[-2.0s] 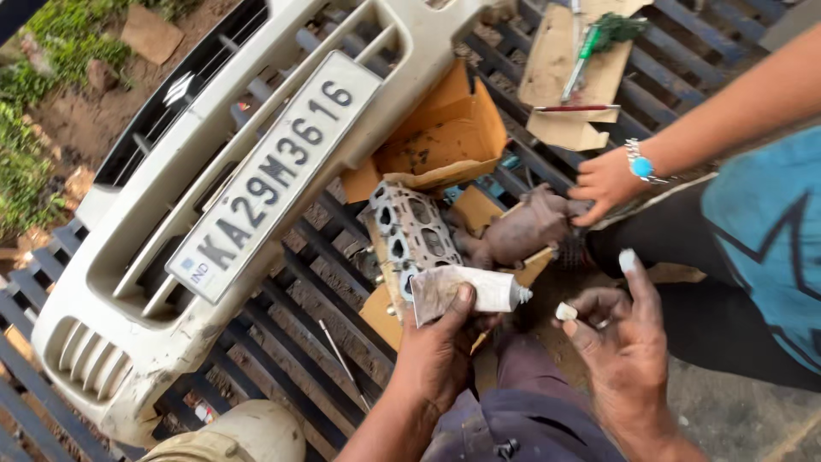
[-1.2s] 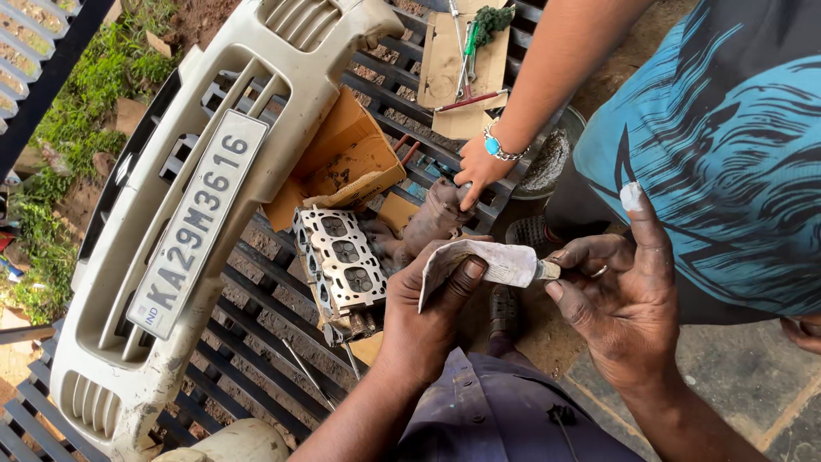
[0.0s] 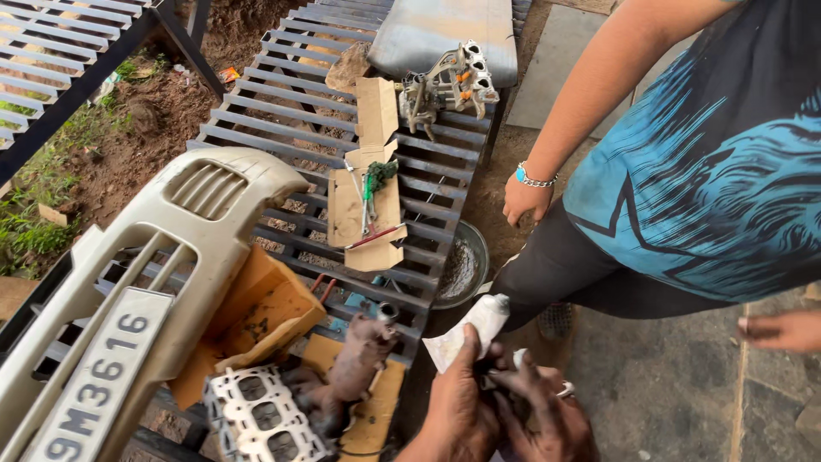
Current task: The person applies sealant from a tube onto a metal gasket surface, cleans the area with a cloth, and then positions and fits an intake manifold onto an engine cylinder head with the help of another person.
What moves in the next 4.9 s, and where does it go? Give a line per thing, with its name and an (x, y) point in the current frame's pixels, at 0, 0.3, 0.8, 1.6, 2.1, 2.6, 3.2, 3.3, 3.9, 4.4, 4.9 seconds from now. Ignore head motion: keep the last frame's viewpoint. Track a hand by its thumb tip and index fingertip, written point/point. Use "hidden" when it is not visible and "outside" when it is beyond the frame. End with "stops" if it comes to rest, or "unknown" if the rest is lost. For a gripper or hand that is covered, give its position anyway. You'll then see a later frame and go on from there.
white sealant tube: (467, 331) (498, 307) (460, 270) (527, 137) (515, 119) (425, 180) (470, 258) (477, 271) (451, 145) stops
dark green rag: (381, 173) (381, 173) (381, 173) (381, 173) (381, 173) (381, 173) (382, 194) (413, 194) (509, 123) (526, 114) (492, 123)
left hand: (463, 327)/(490, 348) (494, 303)/(521, 326) (458, 264)/(472, 275) (521, 135)/(552, 129) (510, 119)/(529, 121) (422, 180)/(431, 175) unknown
right hand: (503, 400)/(531, 352) (549, 370)/(567, 318) (592, 302)/(627, 242) (553, 149)/(574, 94) (595, 114)/(595, 65) (517, 130)/(486, 94) (392, 195)/(365, 186) (428, 193)/(397, 178) (521, 142)/(503, 105) (531, 134)/(513, 117) (519, 142)/(502, 124)

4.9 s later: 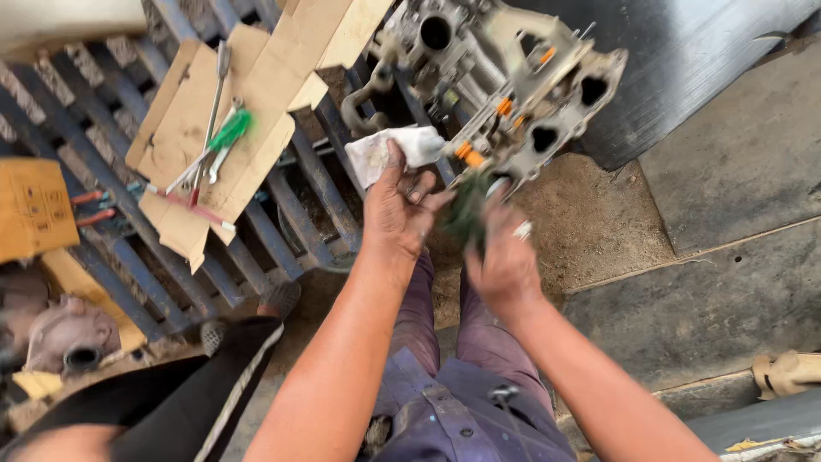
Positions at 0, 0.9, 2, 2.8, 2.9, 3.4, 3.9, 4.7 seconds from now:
white sealant tube: (395, 151) (391, 157) (379, 154) (379, 158) (378, 160) (387, 164) (396, 186) (385, 230)
dark green rag: (470, 208) (483, 210) (563, 121) (550, 192) (603, 85) (692, 47) (684, 25) (684, 25)
left hand: (390, 148)/(412, 153) (384, 154)/(400, 170) (375, 148)/(401, 153) (374, 151)/(398, 155) (373, 151)/(398, 158) (384, 155)/(404, 159) (407, 178)/(406, 173) (396, 239)/(398, 209)
right hand: (483, 252)/(498, 203) (487, 260)/(510, 220) (585, 157)/(584, 139) (558, 202)/(572, 164) (600, 135)/(638, 93) (681, 82)/outside (612, 223)/(563, 187) (621, 387)/(506, 274)

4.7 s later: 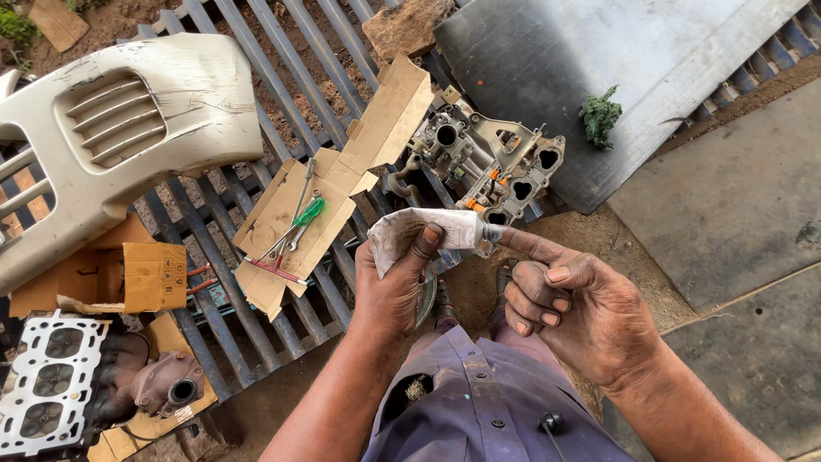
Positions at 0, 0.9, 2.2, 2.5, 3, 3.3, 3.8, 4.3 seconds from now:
white sealant tube: (430, 231) (437, 258) stops
left hand: (436, 231)/(436, 222) (433, 249)/(446, 255) stops
right hand: (560, 269)/(498, 238) (485, 293)/(495, 237) (495, 297)/(487, 252) (508, 297)/(487, 259) (515, 291)/(489, 259) (530, 280)/(502, 245) (532, 288)/(507, 251) (517, 322)/(501, 271)

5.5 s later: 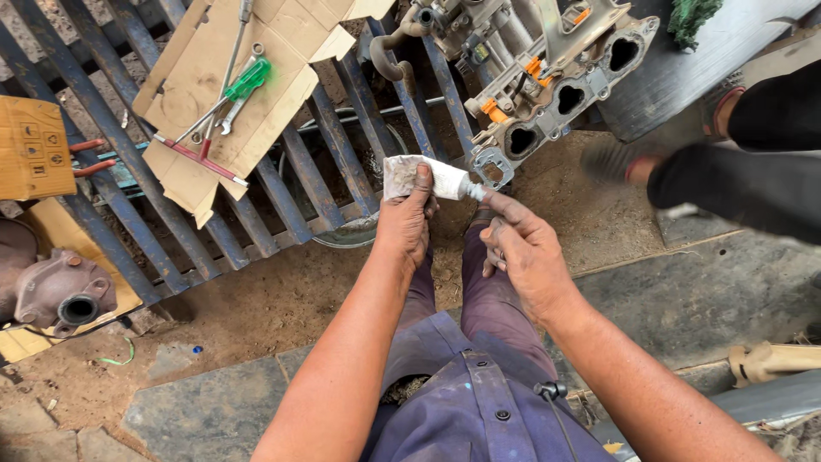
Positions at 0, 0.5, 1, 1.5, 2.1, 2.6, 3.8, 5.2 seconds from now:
white sealant tube: (428, 178) (425, 172) (416, 174) (411, 174) (407, 176) (410, 174) (445, 145) (478, 201)
left hand: (425, 166)/(428, 175) (423, 161)/(430, 169) (414, 161)/(422, 170) (408, 162)/(416, 171) (405, 162)/(416, 174) (407, 162)/(419, 175) (432, 125)/(487, 108) (458, 220)/(510, 150)
right hand: (491, 233)/(480, 199) (504, 232)/(494, 179) (512, 231)/(495, 181) (511, 218)/(492, 169) (519, 199)/(494, 148) (512, 246)/(509, 182) (502, 191)/(604, 88) unknown

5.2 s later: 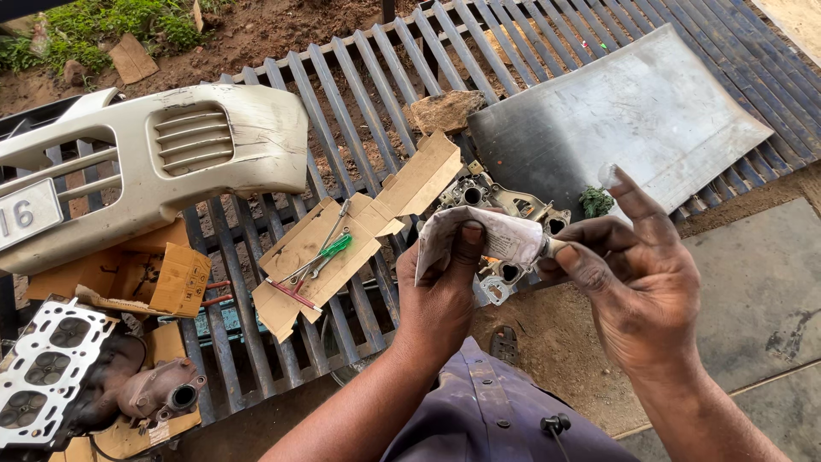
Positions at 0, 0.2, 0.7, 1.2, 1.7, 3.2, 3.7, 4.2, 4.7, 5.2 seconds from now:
white sealant tube: (482, 236) (487, 238) (488, 234) (496, 240) (492, 236) (332, 270) stops
dark green rag: (595, 201) (595, 201) (595, 201) (595, 201) (595, 201) (615, 216) (534, 323) (482, 355) (558, 340) (590, 226)
left hand: (478, 230)/(489, 224) (481, 233)/(490, 225) (480, 226)/(493, 226) (489, 235)/(499, 225) (486, 232)/(496, 225) (374, 298)/(355, 295) (524, 298)/(525, 295) (443, 320)/(473, 335) (515, 351)/(488, 340) outside
right hand: (574, 256)/(608, 173) (575, 242)/(587, 179) (570, 258)/(593, 179) (567, 242)/(579, 176) (558, 247)/(605, 167) (611, 223)/(622, 223) (557, 335)/(516, 341) (497, 369)/(492, 374) (556, 338)/(561, 340) (590, 238)/(596, 219)

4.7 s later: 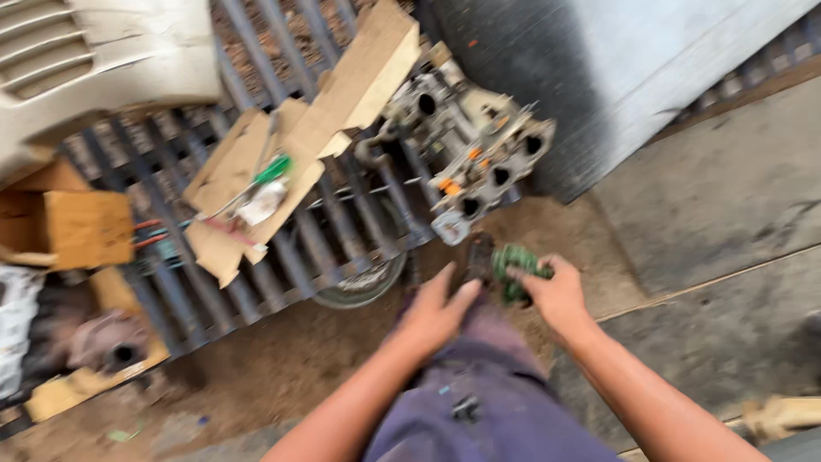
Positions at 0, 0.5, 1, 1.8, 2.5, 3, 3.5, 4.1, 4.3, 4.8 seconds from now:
dark green rag: (518, 272) (578, 126) (587, 126) stops
blue air blow gun with hose: hidden hidden hidden outside (761, 454) (579, 275) (541, 272) (520, 253) (521, 252) (548, 231)
left hand: (469, 288)/(446, 269) (395, 411)/(391, 402) (383, 367)/(383, 345) (590, 454)/(693, 424) (724, 416)/(779, 424) (384, 199)/(381, 186) (373, 194)/(374, 190) (354, 200)/(355, 196) (347, 207)/(349, 202) (339, 213)/(340, 207)
right hand: (517, 269)/(523, 269) (576, 142)/(587, 115) (664, 259)/(683, 249) outside (693, 438)/(801, 379) (567, 304)/(568, 325) (527, 292)/(542, 305) (512, 273)/(537, 278) (513, 275)/(538, 281) (535, 253)/(561, 262)

